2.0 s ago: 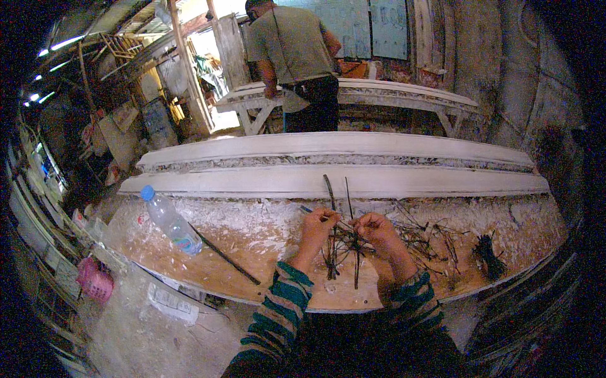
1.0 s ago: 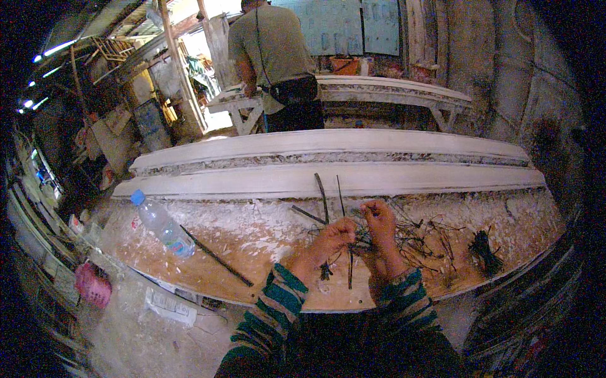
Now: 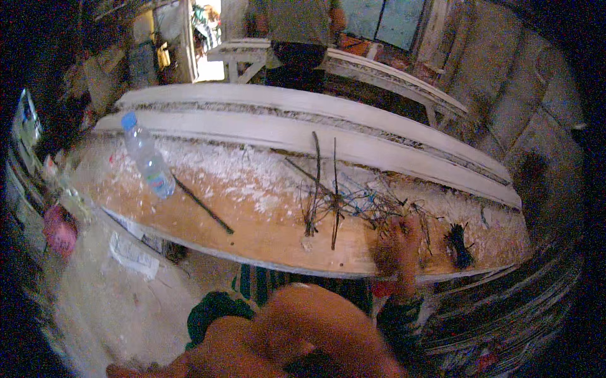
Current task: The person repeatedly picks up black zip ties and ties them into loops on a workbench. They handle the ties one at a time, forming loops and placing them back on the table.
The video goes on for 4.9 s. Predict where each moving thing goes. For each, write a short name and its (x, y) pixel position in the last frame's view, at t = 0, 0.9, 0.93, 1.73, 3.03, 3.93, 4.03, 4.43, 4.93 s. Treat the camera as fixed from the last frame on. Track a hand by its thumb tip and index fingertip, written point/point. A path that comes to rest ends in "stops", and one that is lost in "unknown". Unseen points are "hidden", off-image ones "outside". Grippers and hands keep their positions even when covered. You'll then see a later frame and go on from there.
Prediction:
black zip tie: (336, 194) (336, 189) (336, 189) (349, 261) (353, 231) (334, 146) (334, 146) (339, 146) (344, 150)
left hand: outside outside outside (342, 264)/(353, 250) (293, 206)/(296, 200) (333, 170)/(333, 171) (334, 173)/(335, 174) (333, 175)/(332, 176) (335, 178)/(336, 176)
right hand: (391, 225)/(395, 221) (342, 233)/(341, 226) (343, 234)/(342, 227) (359, 274)/(363, 266) (403, 273)/(398, 270) (340, 175)/(339, 175) stops

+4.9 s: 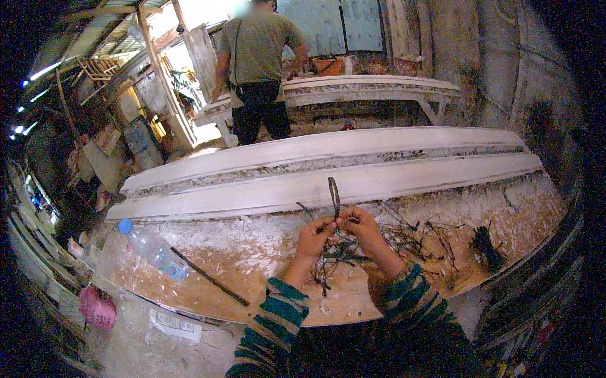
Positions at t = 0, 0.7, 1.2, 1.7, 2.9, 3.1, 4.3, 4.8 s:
black zip tie: (334, 197) (337, 197) (322, 195) (277, 213) (287, 188) (326, 195) stops
left hand: (336, 225)/(338, 221) (337, 229)/(338, 225) (320, 219)/(320, 217) (262, 211)/(263, 210) (300, 210)/(302, 208) (330, 221)/(332, 220) stops
right hand: (339, 222)/(342, 219) (343, 216)/(346, 205) (319, 273)/(319, 269) (336, 252)/(340, 253) (367, 199)/(389, 182) (358, 208)/(365, 190) (339, 231)/(337, 225) (338, 233)/(334, 226)

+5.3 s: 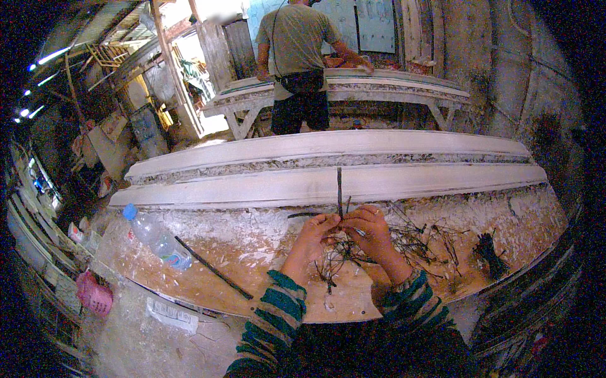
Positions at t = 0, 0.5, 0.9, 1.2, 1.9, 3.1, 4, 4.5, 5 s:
black zip tie: (340, 192) (338, 195) (336, 195) (335, 199) (319, 200) (327, 195) (337, 192) (335, 191) (354, 199)
right hand: (347, 229)/(343, 224) (344, 233)/(340, 227) (345, 232)/(339, 227) (344, 231)/(343, 226) (350, 218)/(351, 215) (344, 221)/(340, 224) (347, 221)/(345, 225) (347, 220)/(349, 221) (345, 234)/(341, 229)

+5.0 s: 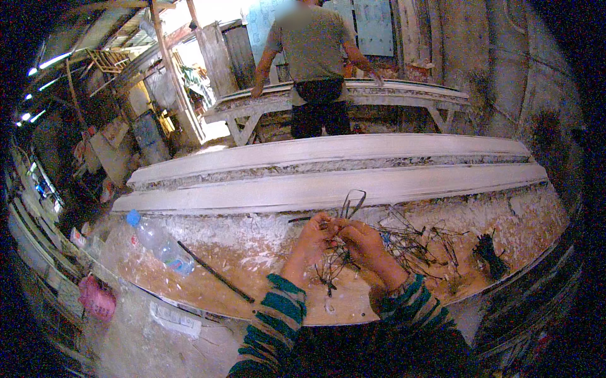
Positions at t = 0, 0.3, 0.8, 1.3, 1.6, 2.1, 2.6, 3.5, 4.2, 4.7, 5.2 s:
black zip tie: (353, 203) (357, 204) (339, 223) (341, 221) (342, 222) (341, 219) (342, 222) stops
left hand: (335, 226)/(331, 219) (336, 227)/(330, 216) (338, 226)/(329, 215) (342, 227)/(330, 214) (343, 227)/(329, 211) (343, 226)/(331, 209) (342, 226)/(334, 212) (340, 227)/(339, 224) (343, 226)/(340, 220) (343, 227)/(343, 224) (340, 226)/(341, 226)
right hand: (345, 238)/(341, 233) (346, 236)/(343, 231) (348, 229)/(346, 224) (347, 223)/(348, 222) (349, 221)/(352, 223) (349, 225)/(348, 221) (347, 227)/(350, 224) (347, 227)/(346, 225) stops

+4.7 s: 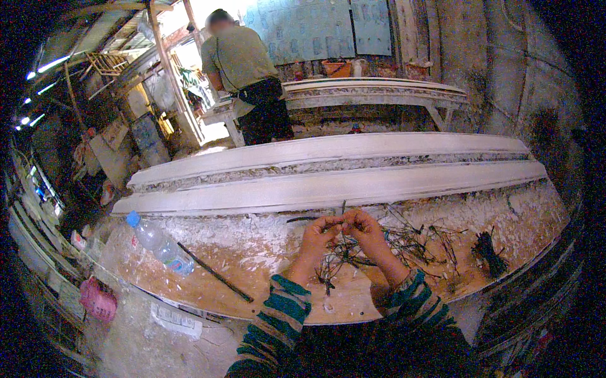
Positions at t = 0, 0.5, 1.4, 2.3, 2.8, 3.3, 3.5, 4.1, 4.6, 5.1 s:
black zip tie: (340, 223) (339, 225) (338, 223) (343, 220) (337, 221) (333, 219) (339, 224) (349, 222) (320, 230) (331, 230)
left hand: (341, 227)/(341, 224) (338, 225)/(339, 226) (333, 220)/(331, 221) (341, 234)/(341, 216) (325, 223)/(323, 214) (321, 218)/(320, 220) (331, 222)/(330, 225) (342, 233)/(337, 235) (311, 215)/(305, 217) (324, 221)/(322, 223)
right hand: (344, 225)/(346, 223) (343, 227)/(342, 224) (342, 228)/(348, 225) (350, 219)/(352, 218) (358, 216)/(355, 211) (351, 223)/(349, 215) (352, 223)/(354, 212) (363, 214)/(361, 210) (334, 246)/(334, 244) (339, 240)/(343, 239)

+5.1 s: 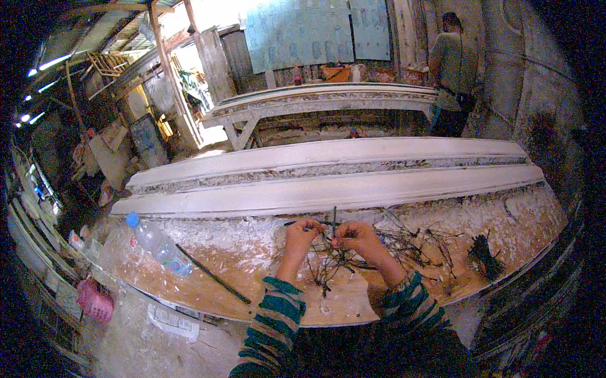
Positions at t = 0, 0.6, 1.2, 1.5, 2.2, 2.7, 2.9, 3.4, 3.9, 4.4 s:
black zip tie: (328, 233) (349, 235) (320, 230) (322, 232) (353, 234) (324, 223) (316, 233) (328, 232) (351, 233) (320, 225)
left hand: (321, 224)/(319, 226) (344, 250)/(340, 250) (309, 220)/(307, 222) (313, 223)/(313, 222) (349, 255)/(343, 252) (311, 218)/(306, 219) (307, 215)/(302, 218) (321, 230)/(322, 226) (345, 243)/(343, 244) (307, 217)/(302, 220)
right hand: (335, 243)/(339, 242) (353, 218)/(351, 213) (332, 242)/(330, 241) (331, 248)/(330, 247) (358, 218)/(359, 213) (342, 231)/(342, 227) (329, 251)/(327, 246) (336, 245)/(338, 242) (357, 216)/(357, 212) (336, 236)/(335, 233)

